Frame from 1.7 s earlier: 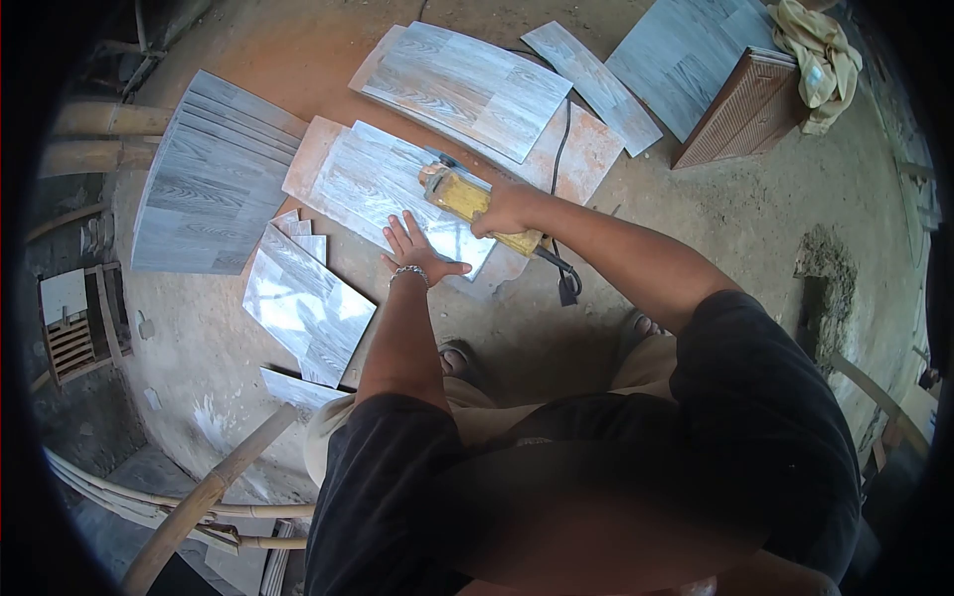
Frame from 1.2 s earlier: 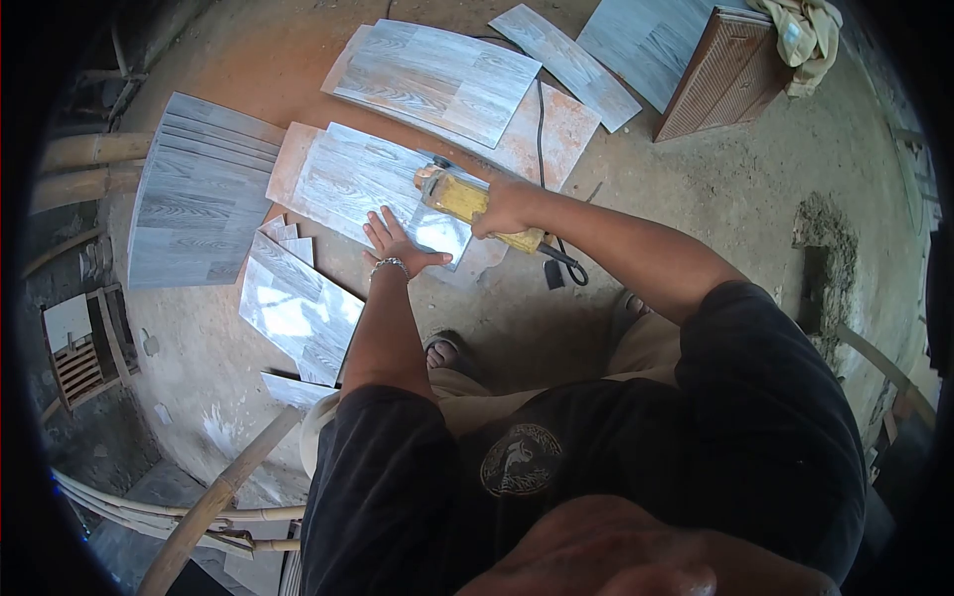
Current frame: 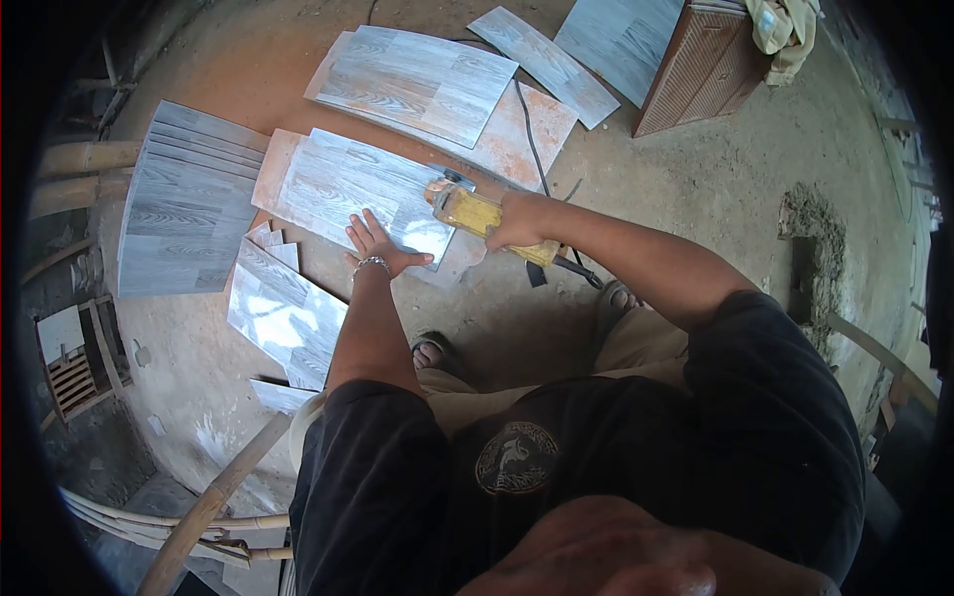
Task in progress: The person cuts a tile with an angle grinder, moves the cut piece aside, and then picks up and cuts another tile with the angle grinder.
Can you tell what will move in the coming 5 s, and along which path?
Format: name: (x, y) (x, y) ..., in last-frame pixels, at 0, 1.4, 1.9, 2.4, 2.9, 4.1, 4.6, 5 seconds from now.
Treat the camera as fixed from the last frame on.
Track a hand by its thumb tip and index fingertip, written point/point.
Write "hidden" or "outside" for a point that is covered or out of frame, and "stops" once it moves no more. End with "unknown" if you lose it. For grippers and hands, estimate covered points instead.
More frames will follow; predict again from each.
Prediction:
yellow angle grinder: (484, 218) (385, 178) (331, 157) (299, 100) (451, 79) (497, 60) (497, 67) (500, 49)
grey wood-grain tile: (370, 198) (370, 198) (370, 198) (370, 198) (375, 191) (365, 195) (360, 223) (336, 203)
right hand: (492, 250)/(517, 226) (380, 204)/(418, 173) (322, 182)/(359, 157) (301, 122)/(324, 124) (443, 86)/(444, 105) (491, 87)/(499, 95) (491, 95)/(501, 102) (491, 74)/(502, 83)

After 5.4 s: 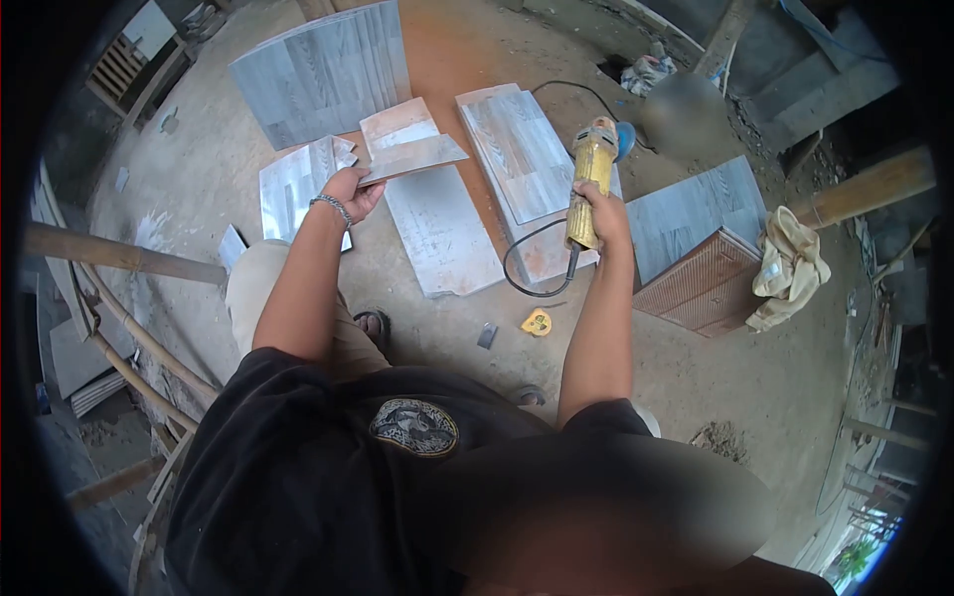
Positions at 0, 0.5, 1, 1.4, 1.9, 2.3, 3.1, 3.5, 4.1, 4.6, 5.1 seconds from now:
yellow angle grinder: (592, 179) (584, 178) (590, 183) (591, 184) (592, 184) (586, 175) (574, 170) (569, 197) (585, 220) (595, 221) (581, 238)
grey wood-grain tile: (413, 158) (415, 165) (417, 166) (432, 201) (444, 211) (441, 204) stops
left hand: (368, 168)/(374, 171) (374, 181)/(382, 185) (378, 182)/(384, 187) (408, 237)/(413, 242) (463, 252)/(446, 248) (558, 247)/(542, 227) (544, 239)/(531, 231) (463, 278)/(449, 249) (454, 286)/(462, 254) (419, 267)/(429, 234) (432, 268)/(441, 234)
right hand: (577, 186)/(576, 196) (570, 186)/(570, 193) (577, 191)/(575, 199) (576, 192)/(575, 199) (577, 190)/(577, 201) (575, 173)/(567, 183) (565, 167)/(550, 177) (551, 209)/(565, 216) (563, 252)/(591, 254) (572, 248)/(599, 253) (554, 260)/(582, 266)

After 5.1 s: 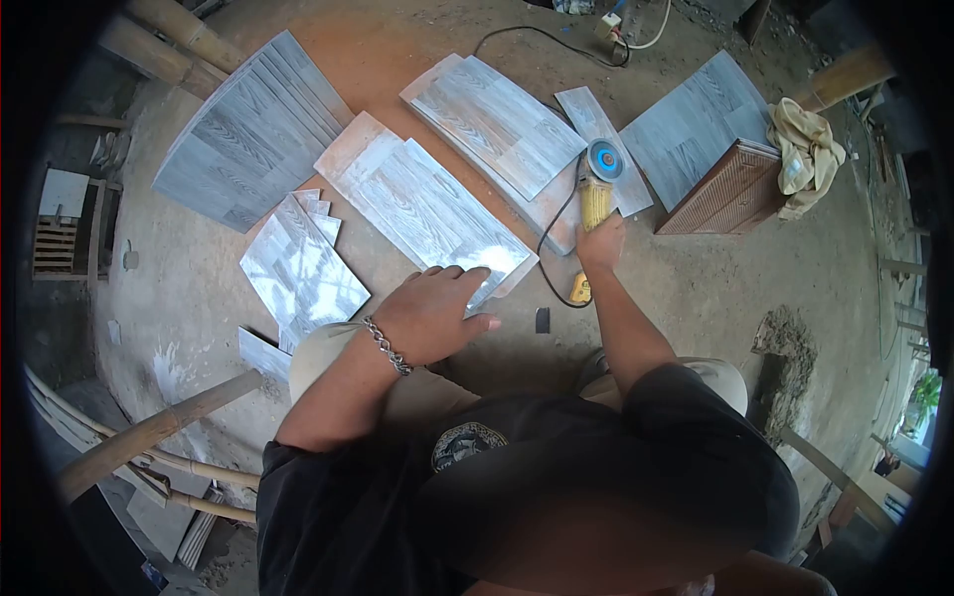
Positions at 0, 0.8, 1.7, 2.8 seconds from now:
left hand: (489, 321)/(478, 274) (496, 332)/(486, 280) (500, 326)/(491, 276) (475, 315)/(461, 265)

